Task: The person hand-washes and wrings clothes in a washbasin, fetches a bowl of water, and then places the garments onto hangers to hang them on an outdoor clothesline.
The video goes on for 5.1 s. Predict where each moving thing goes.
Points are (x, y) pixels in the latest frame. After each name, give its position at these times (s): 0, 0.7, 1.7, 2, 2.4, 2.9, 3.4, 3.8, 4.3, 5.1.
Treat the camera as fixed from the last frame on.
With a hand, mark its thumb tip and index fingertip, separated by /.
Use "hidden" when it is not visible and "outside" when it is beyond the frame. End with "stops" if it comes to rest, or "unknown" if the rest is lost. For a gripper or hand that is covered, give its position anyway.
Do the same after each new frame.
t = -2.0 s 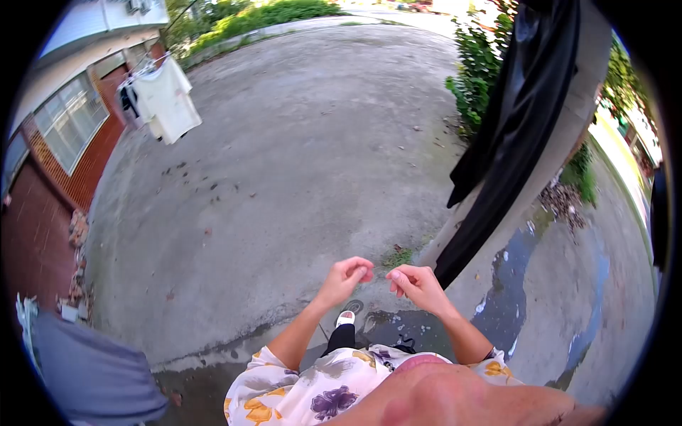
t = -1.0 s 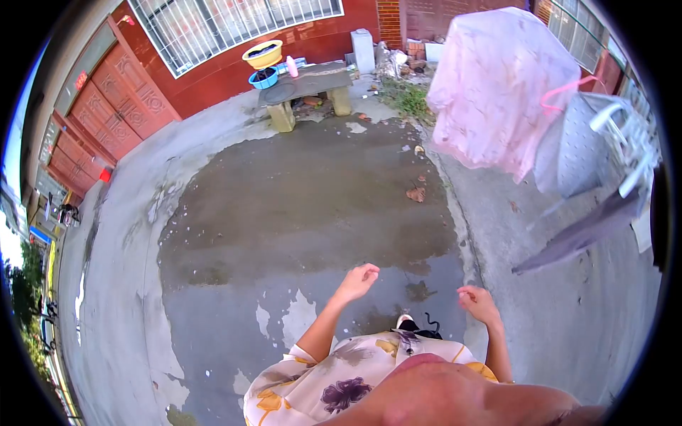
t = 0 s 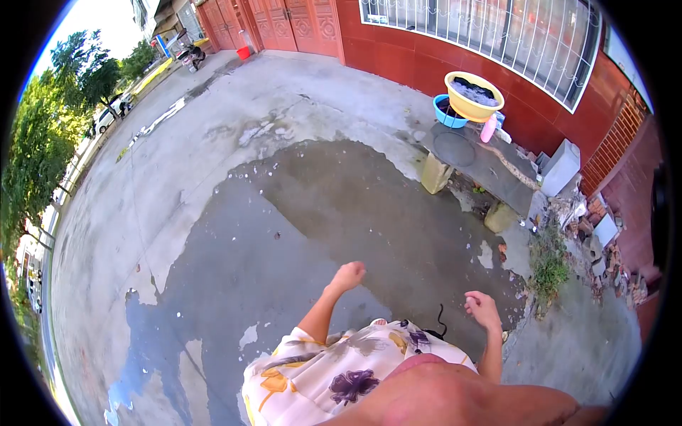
black garment: (473, 88) (473, 88) (471, 102) (475, 98) (474, 90) (476, 93) (470, 109) (472, 99) (476, 86) (470, 111)
left hand: (363, 271)/(363, 269) (453, 129)/(453, 128) (466, 99)/(463, 96) (469, 82)/(468, 88) (469, 83)/(472, 85) (474, 90)/(471, 81) (464, 106)/(461, 98) (469, 86)/(467, 88) (469, 73)/(464, 74) (466, 104)/(464, 97)
right hand: (470, 299)/(467, 296) (498, 138)/(496, 138) (474, 101)/(477, 99) (479, 82)/(478, 86) (472, 78)/(473, 83) (481, 90)/(485, 85) (475, 101)/(476, 98) (475, 88)/(476, 91) (488, 86)/(491, 82) (474, 103)/(478, 100)

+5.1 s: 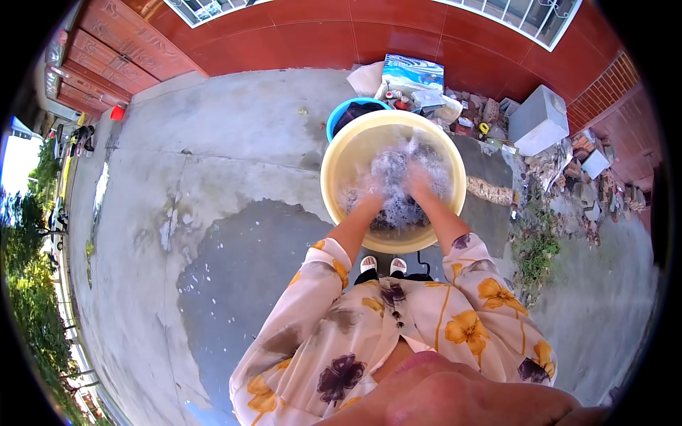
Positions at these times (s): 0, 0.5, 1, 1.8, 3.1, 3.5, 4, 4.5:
black garment: (394, 192) (391, 185) (393, 189) (395, 182) (392, 165) (394, 187) (393, 180) (386, 180)
lavender garment: (424, 157) (415, 150) (420, 178) (418, 147) (423, 162) hidden hidden hidden
left hand: (384, 187)/(375, 165) (356, 149)/(363, 151) (378, 183)/(368, 165) (385, 170)/(376, 154) (386, 194)/(384, 169) (382, 171)/(373, 161) (366, 165)/(355, 160) (390, 196)/(378, 168)
right hand: (400, 173)/(406, 155) (425, 150)/(425, 157) (417, 182)/(418, 161) (393, 165)/(401, 154) (399, 182)/(401, 157) (399, 161)/(407, 160) (426, 154)/(428, 151) (399, 185)/(404, 159)

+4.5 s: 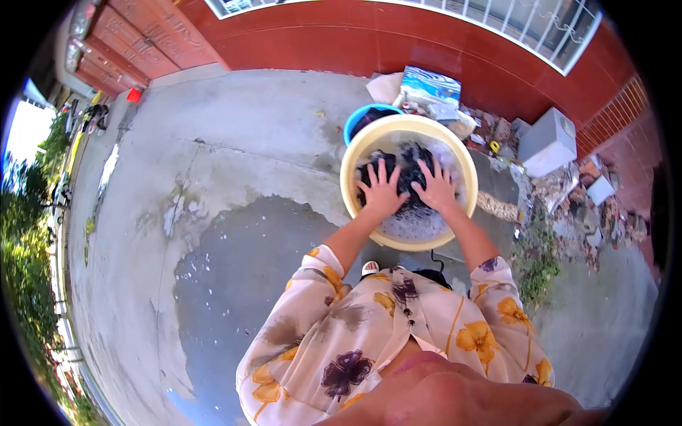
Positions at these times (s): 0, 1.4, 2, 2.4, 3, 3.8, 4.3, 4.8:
black garment: (403, 179) (412, 189) (405, 193) (402, 183) (404, 189) (409, 186) (409, 191) (416, 193)
lavender garment: hidden (414, 152) (414, 152) (414, 152) (414, 152) (414, 152) (434, 161) (409, 143)
left hand: (405, 195)/(396, 167) (398, 181)/(389, 162) (392, 168)/(394, 152) (399, 151)/(392, 156) (401, 188)/(394, 157) (401, 171)/(393, 151) (385, 178)/(386, 168) (393, 173)/(392, 169)
right hand: (414, 185)/(421, 161) (426, 178)/(433, 156) (416, 184)/(418, 176) (419, 160)/(421, 159) (423, 178)/(431, 155) (412, 164)/(415, 160) (439, 156)/(441, 159) (417, 134)/(415, 122)

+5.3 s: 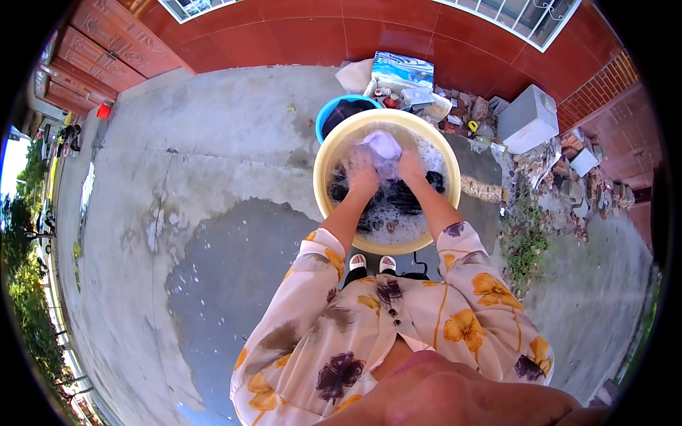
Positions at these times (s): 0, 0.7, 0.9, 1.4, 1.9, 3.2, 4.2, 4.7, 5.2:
black garment: (390, 196) (390, 196) (390, 196) (390, 196) (391, 195) (399, 193) (391, 192) (385, 197) (347, 193)
lavender garment: (380, 151) (403, 147) (397, 151) (381, 156) (392, 145) (385, 149) stops
left hand: (380, 170)/(369, 145) (343, 134)/(351, 133) (349, 142)/(354, 138) (383, 176)/(375, 152) (369, 172)/(366, 168) (367, 206)/(356, 185) (374, 209)/(372, 180) (378, 181)/(375, 165) (402, 189)/(403, 165)
right hand: (395, 155)/(403, 145) (429, 127)/(421, 132) (428, 136)/(432, 138) (390, 166)/(390, 152) (403, 130)/(404, 129) (410, 157)/(407, 163) (393, 201)/(396, 176) (404, 179)/(405, 174) (395, 203)/(412, 182)

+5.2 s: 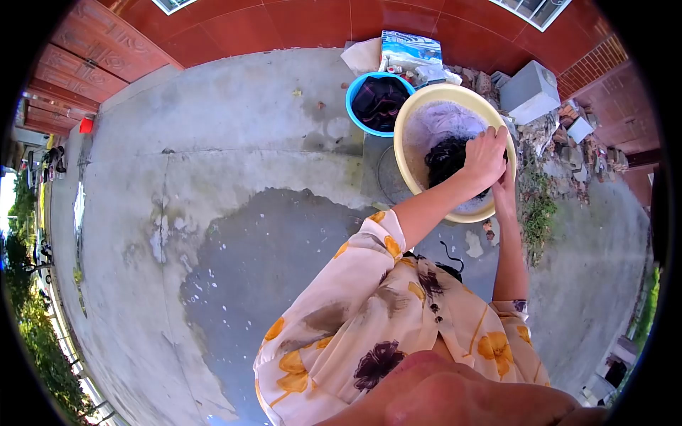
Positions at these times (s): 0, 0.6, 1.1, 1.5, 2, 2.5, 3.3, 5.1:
black garment: (452, 162) (479, 148) (524, 141) (490, 146) (460, 166) (464, 162) (475, 164) hidden
left hand: (498, 157)/(499, 135) (473, 82)/(480, 66) (486, 71)/(492, 68) (473, 98)/(464, 91) (446, 161)/(447, 141) (447, 136)/(441, 131) (441, 134)/(457, 110) unknown
right hand: (486, 171)/(495, 151) (502, 168)/(497, 165) (577, 120)/(568, 107) (537, 131)/(533, 137) (457, 154)/(464, 141) (487, 148)/(485, 151) (520, 151)/(523, 150) unknown

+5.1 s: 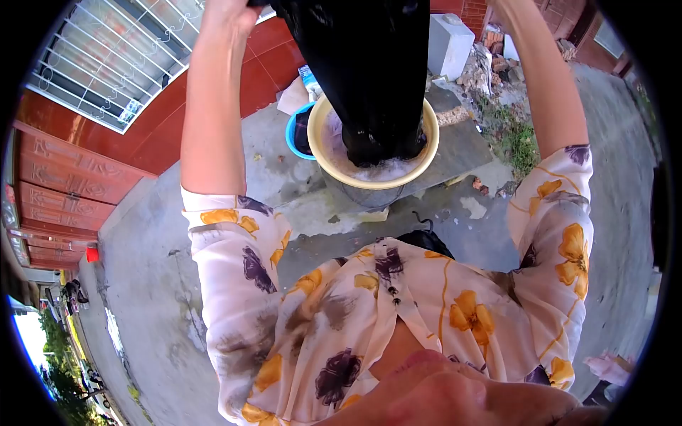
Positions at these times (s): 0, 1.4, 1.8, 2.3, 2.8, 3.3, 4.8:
black garment: hidden (379, 147) (377, 108) (374, 134) (383, 153) (384, 132) (377, 138)

